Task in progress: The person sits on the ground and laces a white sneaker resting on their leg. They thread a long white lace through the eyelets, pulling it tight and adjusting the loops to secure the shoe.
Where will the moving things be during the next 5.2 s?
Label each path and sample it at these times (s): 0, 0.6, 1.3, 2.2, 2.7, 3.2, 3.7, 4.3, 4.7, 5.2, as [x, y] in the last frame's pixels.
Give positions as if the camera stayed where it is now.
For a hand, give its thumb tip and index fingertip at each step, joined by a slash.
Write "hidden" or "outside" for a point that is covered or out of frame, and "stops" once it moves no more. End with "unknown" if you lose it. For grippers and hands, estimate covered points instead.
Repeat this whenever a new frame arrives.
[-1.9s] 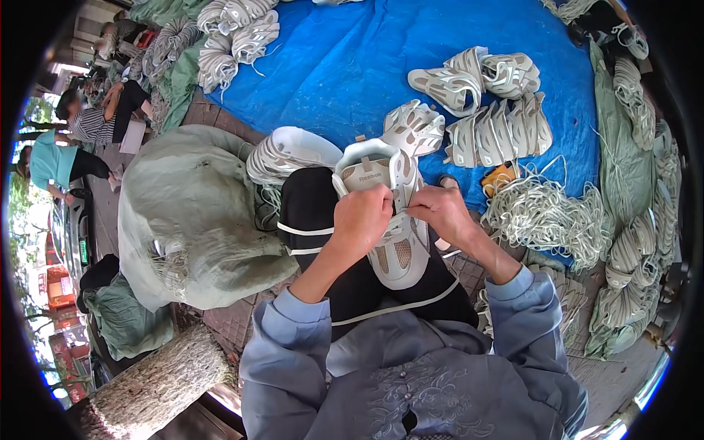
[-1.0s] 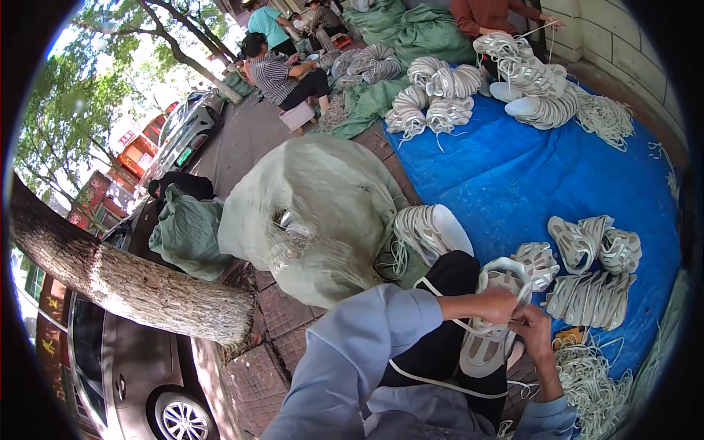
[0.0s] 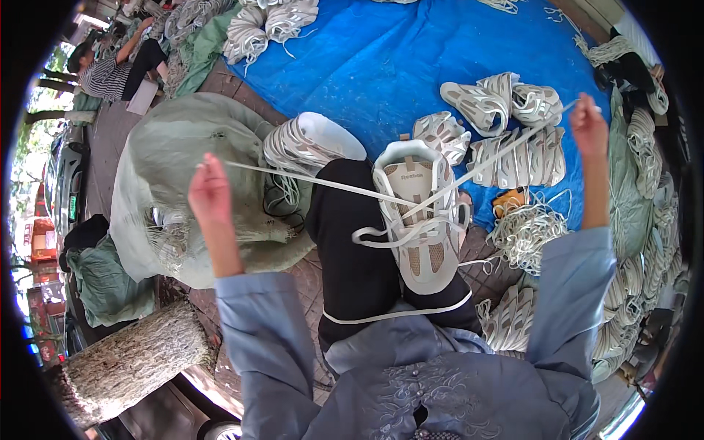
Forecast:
left hand: [199, 168]/[200, 163] [398, 251]/[401, 236] [395, 241]/[398, 230] [385, 227]/[390, 227] [385, 218]/[383, 216] [390, 208]/[396, 197] [392, 204]/[395, 201] [286, 188]/[293, 181] [250, 153]/[259, 144] [107, 209]/[109, 205]
right hand: [590, 102]/[581, 99] [443, 212]/[435, 201] [434, 209]/[425, 207] [438, 202]/[435, 202] [477, 185]/[479, 183] [464, 154]/[462, 152] [450, 226]/[453, 216] [457, 188]/[453, 180] [503, 166]/[488, 157] [612, 135]/[606, 127]

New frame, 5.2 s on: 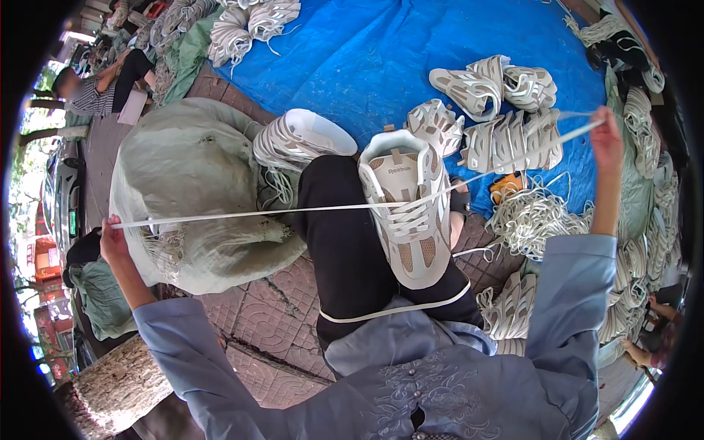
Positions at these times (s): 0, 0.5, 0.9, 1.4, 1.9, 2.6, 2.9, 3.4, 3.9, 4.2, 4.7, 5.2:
long white shoelace: [408, 214] [407, 209] [404, 216] [401, 225] [393, 228] [386, 227] [408, 231] [406, 232] [400, 231] [402, 230] [404, 221] [406, 216]
left hand: [106, 216]/[109, 212] [163, 208]/[163, 199] [371, 205]/[374, 200] [374, 216]/[377, 214] [374, 227]/[381, 209] [360, 217]/[361, 216] [402, 208]/[400, 207] [408, 205]/[409, 205] [395, 217]/[393, 216] [317, 239]/[327, 239] [200, 173]/[202, 169] [367, 229]/[365, 211]
right hand: [614, 120]/[608, 112] [636, 128]/[632, 119] [412, 203]/[410, 201] [408, 220]/[406, 220] [399, 233]/[397, 232] [402, 220]/[406, 215] [421, 229]/[423, 221] [426, 216]/[428, 213] [420, 220]/[422, 208] [414, 229]/[417, 215] [536, 91]/[530, 97] [481, 161]/[483, 149]

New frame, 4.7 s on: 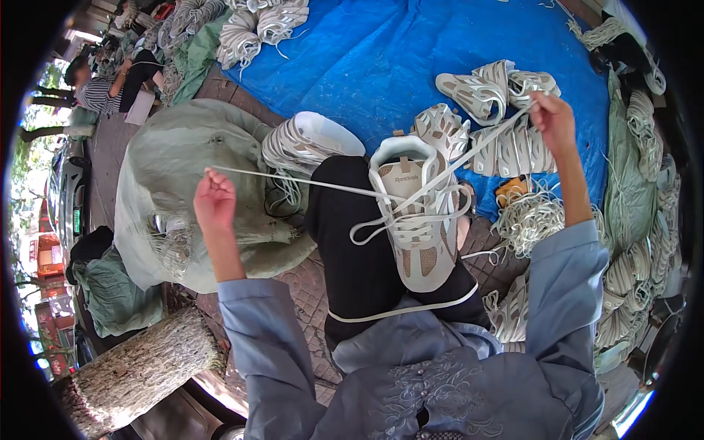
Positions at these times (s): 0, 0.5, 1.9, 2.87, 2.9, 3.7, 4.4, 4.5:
left hand: [207, 174]/[209, 170] [374, 228]/[373, 211] [390, 201]/[388, 197] [363, 201]/[362, 199] [354, 200]/[352, 197] [267, 173]/[269, 165] [377, 187]/[384, 199] [359, 172]/[369, 187]
right hand: [537, 93]/[531, 99] [485, 161]/[487, 150] [456, 219]/[455, 214] [447, 224]/[452, 217] [446, 224]/[450, 217] [427, 211]/[424, 206] [416, 200]/[404, 191] [407, 201]/[392, 190]

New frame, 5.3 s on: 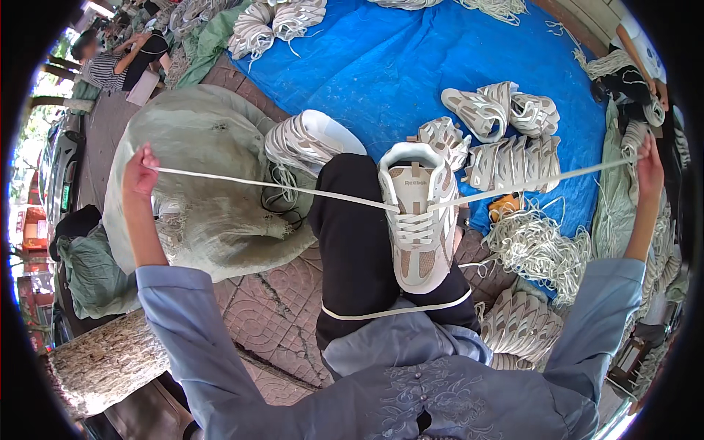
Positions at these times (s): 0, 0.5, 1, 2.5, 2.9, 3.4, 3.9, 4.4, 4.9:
long white shoelace: [414, 221] [431, 218] [417, 221] [415, 225] [412, 227] stops
left hand: [141, 143]/[148, 140] [127, 164]/[136, 162] [371, 176]/[379, 172] [396, 207]/[398, 205] [397, 210]/[399, 210] [395, 208]/[397, 206] [389, 211]/[391, 209] [388, 213]/[390, 209] [390, 211]/[396, 207]
right hand: [652, 146]/[646, 132] [657, 183]/[655, 172] [437, 203]/[437, 204] [422, 203]/[423, 201] [420, 206]/[422, 202] stops

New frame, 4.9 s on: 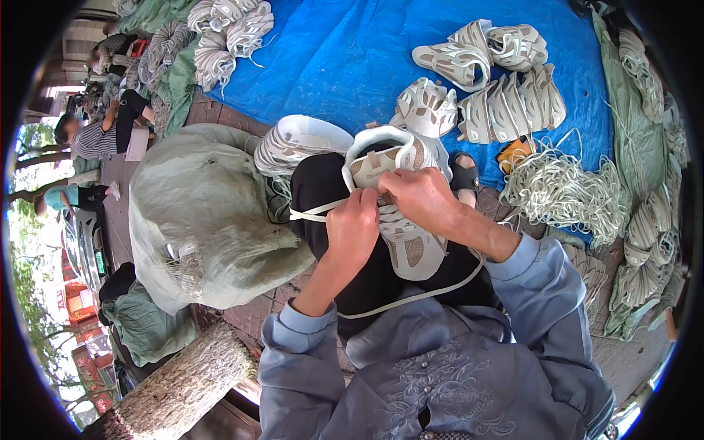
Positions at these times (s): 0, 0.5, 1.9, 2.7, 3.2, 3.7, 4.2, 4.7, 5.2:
long white shoelace: [394, 217] [396, 217] [406, 212] [392, 213] [403, 211] [410, 211] [400, 207] [392, 203] [391, 205]
left hand: [370, 203]/[373, 199] [373, 201]/[376, 195] [388, 211]/[393, 197] [408, 224]/[403, 209] [387, 217]/[387, 206] [394, 205]/[391, 198] [368, 203]/[366, 197] [151, 255]/[147, 250] [134, 268]/[130, 262]
right hand: [395, 192]/[392, 188] [398, 193]/[396, 188] [404, 186]/[401, 175] [397, 193]/[395, 185] [422, 182]/[416, 175] [420, 180]/[418, 177] [428, 183]/[427, 175] [475, 121]/[482, 115] [509, 76]/[510, 73]

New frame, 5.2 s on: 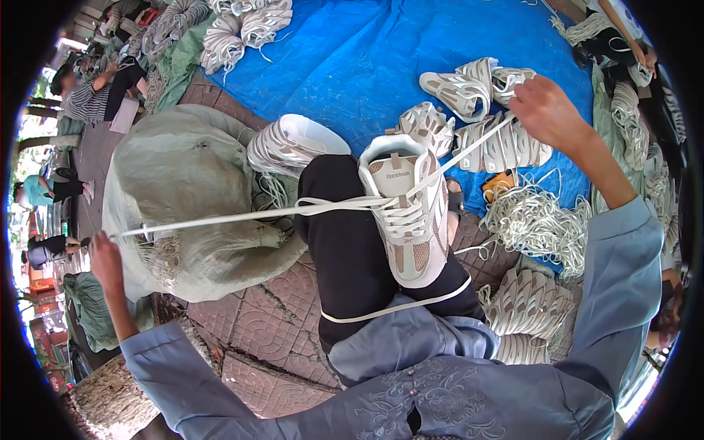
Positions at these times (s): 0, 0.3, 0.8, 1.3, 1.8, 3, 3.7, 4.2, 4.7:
white and beige sneaker: [406, 211] [406, 211] [406, 211] [404, 211] [404, 212] [418, 200] [418, 200] [412, 209] [414, 212]
long white shoelace: [403, 211] [401, 212] [399, 212] [400, 215] [400, 215] [412, 197] [413, 202] [402, 217] [401, 224]
left hand: [105, 242]/[101, 235] [99, 256]/[95, 250] [121, 232]/[120, 231] [356, 209]/[360, 204] [350, 185]/[349, 181] [160, 208]/[164, 205] [220, 185]/[224, 178] [358, 199]/[360, 195] [373, 210]/[374, 206]
right hand: [519, 115]/[521, 112] [512, 94]/[511, 92] [648, 131]/[651, 129] [432, 201]/[420, 189] [416, 194]/[422, 193] [553, 122]/[548, 110] [583, 137]/[577, 130] [392, 205]/[393, 204] [399, 212]/[398, 212]

